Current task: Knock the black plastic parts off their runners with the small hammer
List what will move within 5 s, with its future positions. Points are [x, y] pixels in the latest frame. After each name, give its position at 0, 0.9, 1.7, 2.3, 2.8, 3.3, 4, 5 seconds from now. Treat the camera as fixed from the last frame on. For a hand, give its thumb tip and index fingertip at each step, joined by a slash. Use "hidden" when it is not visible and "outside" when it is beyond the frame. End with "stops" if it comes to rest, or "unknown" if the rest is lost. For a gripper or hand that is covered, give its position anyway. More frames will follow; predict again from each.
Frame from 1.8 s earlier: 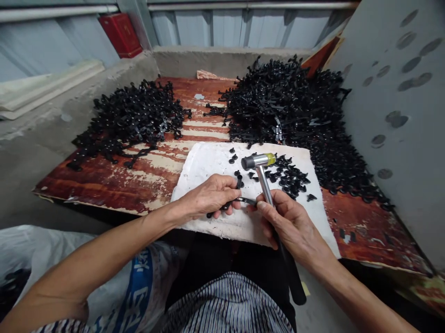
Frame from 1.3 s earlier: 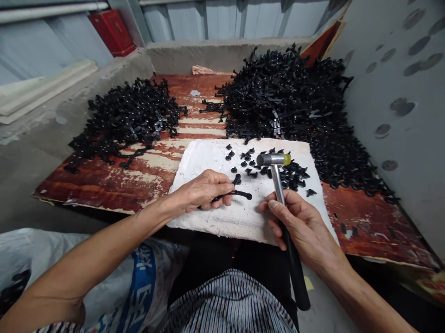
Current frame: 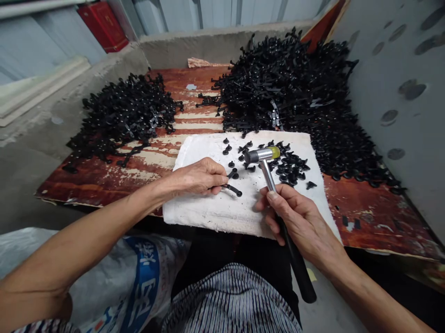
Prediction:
small hammer with yellow-tipped head and black handle: [282, 216] [282, 216] [282, 218] [271, 184] [286, 177] [271, 184] [293, 204] [291, 205]
black plastic branched runner piece: [226, 185] [227, 185] [227, 187] [227, 185] [227, 185] [227, 187] [210, 166] [210, 167]
left hand: [229, 183]/[218, 192] [232, 184]/[219, 192] [228, 185]/[218, 192] [227, 184]/[217, 192] [228, 184]/[218, 191] [228, 185]/[221, 193] [219, 161]/[217, 163] [219, 165]/[216, 166]
right hand: [265, 190]/[261, 200] [267, 190]/[259, 196] [266, 192]/[258, 202] [278, 198]/[254, 167] [287, 192]/[274, 150] [282, 196]/[260, 166] [283, 190]/[272, 167] [281, 193]/[269, 169]

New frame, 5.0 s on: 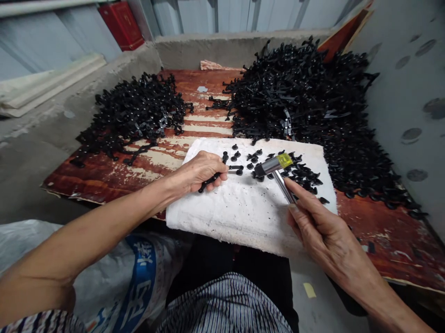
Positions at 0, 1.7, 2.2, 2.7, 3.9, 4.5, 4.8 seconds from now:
small hammer with yellow-tipped head and black handle: [302, 222] [291, 206] [292, 201] [279, 201] [274, 188] [278, 201] [279, 201]
black plastic branched runner piece: [218, 173] [207, 172] [208, 181] [232, 193] [214, 169] [219, 167] [220, 168]
left hand: [227, 171]/[224, 173] [203, 177]/[200, 171] [200, 179]/[204, 179] [231, 205]/[227, 204] [226, 157]/[220, 163] [227, 153]/[225, 159] [227, 154]/[225, 160]
right hand: [293, 208]/[281, 181] [286, 200]/[275, 173] [284, 197]/[277, 180] [255, 178]/[263, 190] [257, 159]/[259, 160] [263, 176]/[263, 175] [264, 177]/[263, 177]

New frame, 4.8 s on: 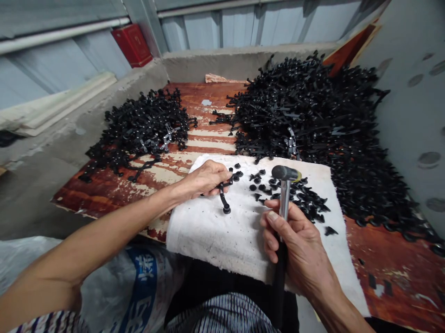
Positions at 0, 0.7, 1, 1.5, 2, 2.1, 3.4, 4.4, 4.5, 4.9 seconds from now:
small hammer with yellow-tipped head and black handle: [282, 237] [283, 236] [279, 238] [275, 189] [264, 189] [273, 184] [264, 212] [291, 248] [292, 248] [280, 198]
black plastic branched runner piece: [222, 190] [221, 189] [217, 190] [219, 190] [217, 191] [217, 191] [231, 189] [226, 171] stops
left hand: [230, 174]/[228, 183] [229, 174]/[226, 183] [228, 175]/[223, 184] [229, 177]/[224, 186] [227, 177]/[223, 186] [227, 178]/[222, 186] [233, 180]/[225, 184] [229, 167]/[220, 166] stops
right hand: [267, 210]/[266, 205] [267, 212]/[267, 206] [268, 207]/[258, 203] [275, 197]/[262, 165] [273, 198]/[252, 171] [273, 196]/[253, 168] [245, 187]/[251, 192] [273, 219]/[274, 222] [272, 220]/[274, 222] [280, 205]/[269, 181]

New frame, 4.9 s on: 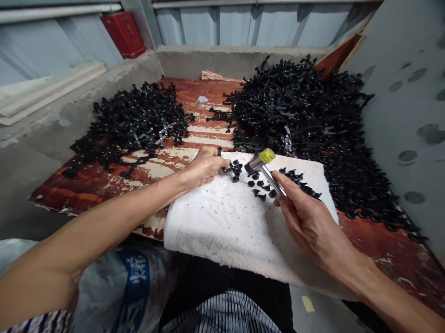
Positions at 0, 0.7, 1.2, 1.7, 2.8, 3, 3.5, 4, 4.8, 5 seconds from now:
small hammer with yellow-tipped head and black handle: [281, 192] [269, 178] [305, 222] [301, 236] [308, 228] [319, 233] [332, 236] [341, 248] [327, 251] [333, 246]
black plastic branched runner piece: hidden hidden hidden hidden hidden [264, 136] [273, 125] [277, 150] [279, 213] [252, 203]
left hand: [229, 163]/[223, 161] [229, 164]/[225, 163] [229, 167]/[229, 173] [224, 161]/[225, 163] [245, 131]/[246, 129] [262, 129]/[261, 126] [272, 114]/[274, 116] [283, 136]/[276, 143] [296, 195]/[278, 209] [264, 190]/[254, 203]
right hand: [281, 199]/[269, 176] [278, 186]/[261, 161] [288, 191]/[282, 169] [289, 209]/[282, 190] [305, 208]/[291, 196] [314, 210]/[300, 203] [340, 214]/[319, 207] [347, 214]/[332, 207] [313, 223]/[310, 221] [326, 219]/[317, 221]

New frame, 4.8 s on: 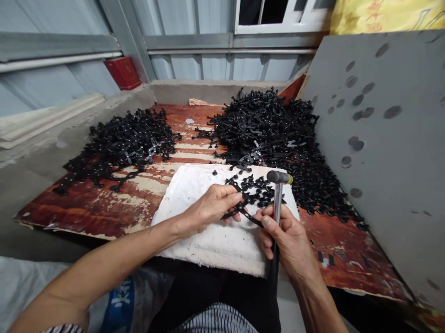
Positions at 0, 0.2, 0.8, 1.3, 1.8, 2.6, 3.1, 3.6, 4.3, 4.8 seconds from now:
small hammer with yellow-tipped head and black handle: [275, 236] [279, 231] [277, 231] [277, 230] [277, 230] [274, 233] [251, 197] [261, 190] [255, 193] [246, 214]
black plastic branched runner piece: [241, 209] [221, 204] [216, 199] [217, 199] [217, 199] stops
left hand: [249, 193]/[241, 206] [231, 192]/[223, 204] [222, 190]/[217, 197] [221, 190]/[218, 197] [219, 190]/[218, 197] [219, 190]/[215, 197] [217, 191]/[212, 197] [218, 191]/[212, 197] [217, 191]/[211, 200] [211, 188]/[208, 191]
right hand: [263, 213]/[266, 215] [271, 209]/[271, 214] [269, 209]/[270, 214] [269, 209]/[270, 213] [269, 210]/[269, 212] [269, 209]/[259, 204] [262, 207]/[245, 182] [262, 202]/[246, 176] [253, 197]/[244, 188] [224, 191]/[235, 196]

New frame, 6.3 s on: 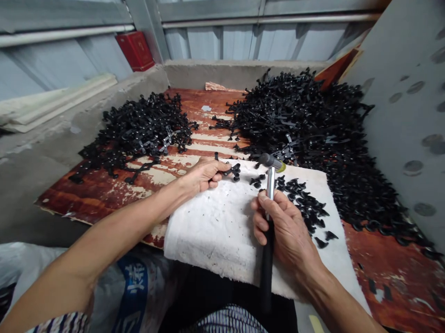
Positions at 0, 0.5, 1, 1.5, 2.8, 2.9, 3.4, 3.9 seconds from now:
small hammer with yellow-tipped head and black handle: [269, 227] [269, 225] [268, 226] [270, 170] [314, 206] [330, 236] [337, 283] [339, 281]
black plastic branched runner piece: [226, 169] [226, 169] [226, 169] [226, 169] [234, 189] [243, 202] [251, 206] [252, 206]
left hand: [231, 167]/[229, 168] [232, 167]/[230, 168] [231, 167]/[228, 167] [229, 169]/[229, 166] [236, 178]/[235, 181] [245, 187]/[244, 193] [256, 193]/[254, 201] [257, 193]/[254, 201]
right hand: [256, 192]/[261, 201] [258, 193]/[263, 201] [261, 194]/[261, 200] [274, 179]/[260, 154] [308, 200]/[297, 177] [319, 217]/[308, 195] [325, 247]/[311, 220] [328, 247]/[312, 220]

